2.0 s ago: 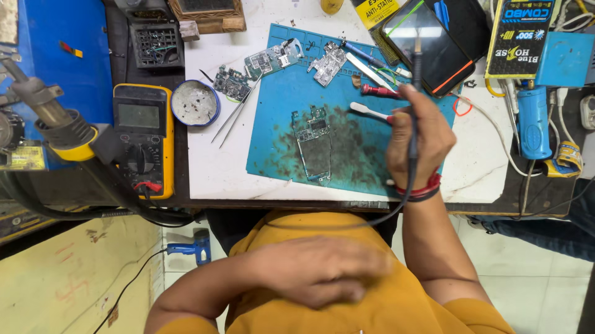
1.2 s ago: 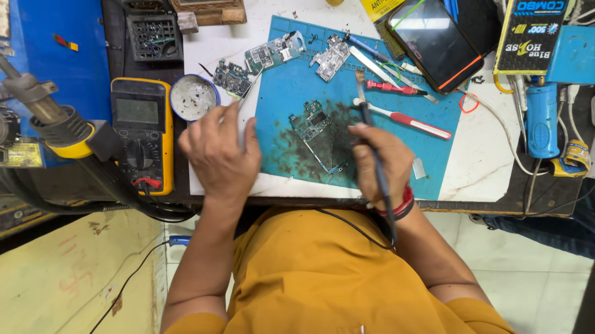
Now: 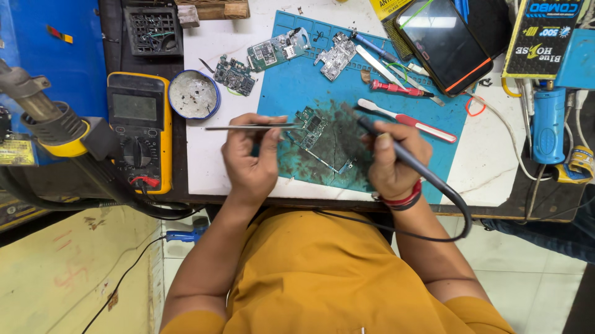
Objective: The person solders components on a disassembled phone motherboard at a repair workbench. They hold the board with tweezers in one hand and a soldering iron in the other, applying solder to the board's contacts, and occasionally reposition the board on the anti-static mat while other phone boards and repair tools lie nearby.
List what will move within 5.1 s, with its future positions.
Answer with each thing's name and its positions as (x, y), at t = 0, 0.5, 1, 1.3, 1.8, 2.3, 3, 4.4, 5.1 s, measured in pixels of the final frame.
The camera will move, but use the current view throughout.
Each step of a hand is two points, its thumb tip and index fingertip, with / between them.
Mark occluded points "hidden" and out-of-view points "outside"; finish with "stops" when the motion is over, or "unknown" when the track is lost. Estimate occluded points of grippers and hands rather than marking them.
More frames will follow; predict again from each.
dark blue soldering iron: (400, 150) (378, 162) (377, 164) (376, 164) (377, 163) (412, 173) (377, 159) stops
metal tweezers: (253, 127) (278, 124) (277, 124) (278, 125) (277, 123) (278, 121) (279, 125) stops
left hand: (277, 129)/(266, 118) (299, 127)/(291, 120) (301, 128)/(293, 121) (301, 128)/(293, 121) (300, 126)/(293, 119) (300, 123)/(294, 117) (300, 125)/(294, 117) (303, 127)/(296, 120) (303, 126)/(298, 120)
right hand: (383, 137)/(380, 126) (357, 146)/(358, 146) (355, 146)/(357, 148) (356, 147)/(357, 147) (356, 147)/(358, 148) (394, 142)/(396, 145) (351, 139)/(356, 133) (350, 142)/(355, 140) (345, 145)/(352, 142)

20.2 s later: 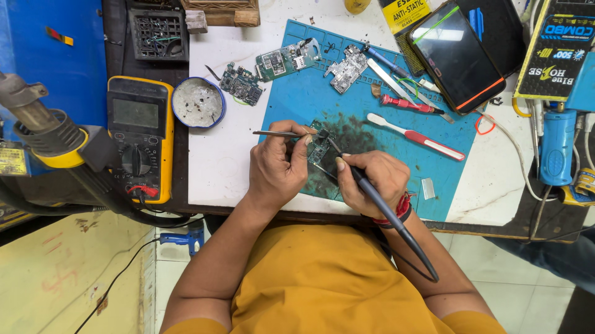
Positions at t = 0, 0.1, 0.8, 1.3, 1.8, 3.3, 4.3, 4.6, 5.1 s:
dark blue soldering iron: (365, 186) (365, 186) (362, 170) (347, 169) (380, 178) (365, 189) (367, 189) stops
right hand: (340, 159)/(351, 160) (340, 160)/(351, 161) (346, 149)/(343, 131) (340, 155)/(334, 136) (351, 156)/(359, 150) (345, 166)/(349, 166) stops

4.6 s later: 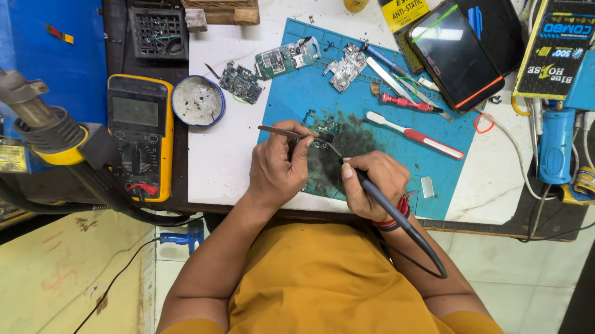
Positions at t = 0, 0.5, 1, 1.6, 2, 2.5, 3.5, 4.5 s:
dark blue soldering iron: (369, 186) (371, 186) (373, 179) (351, 166) (359, 168) (374, 172) (364, 193) (366, 195)
right hand: (347, 163)/(351, 164) (349, 162)/(352, 164) (348, 150)/(348, 137) (337, 151)/(338, 129) (342, 148)/(347, 130) (353, 141)/(366, 131) (345, 176)/(348, 171) (345, 176)/(350, 172)

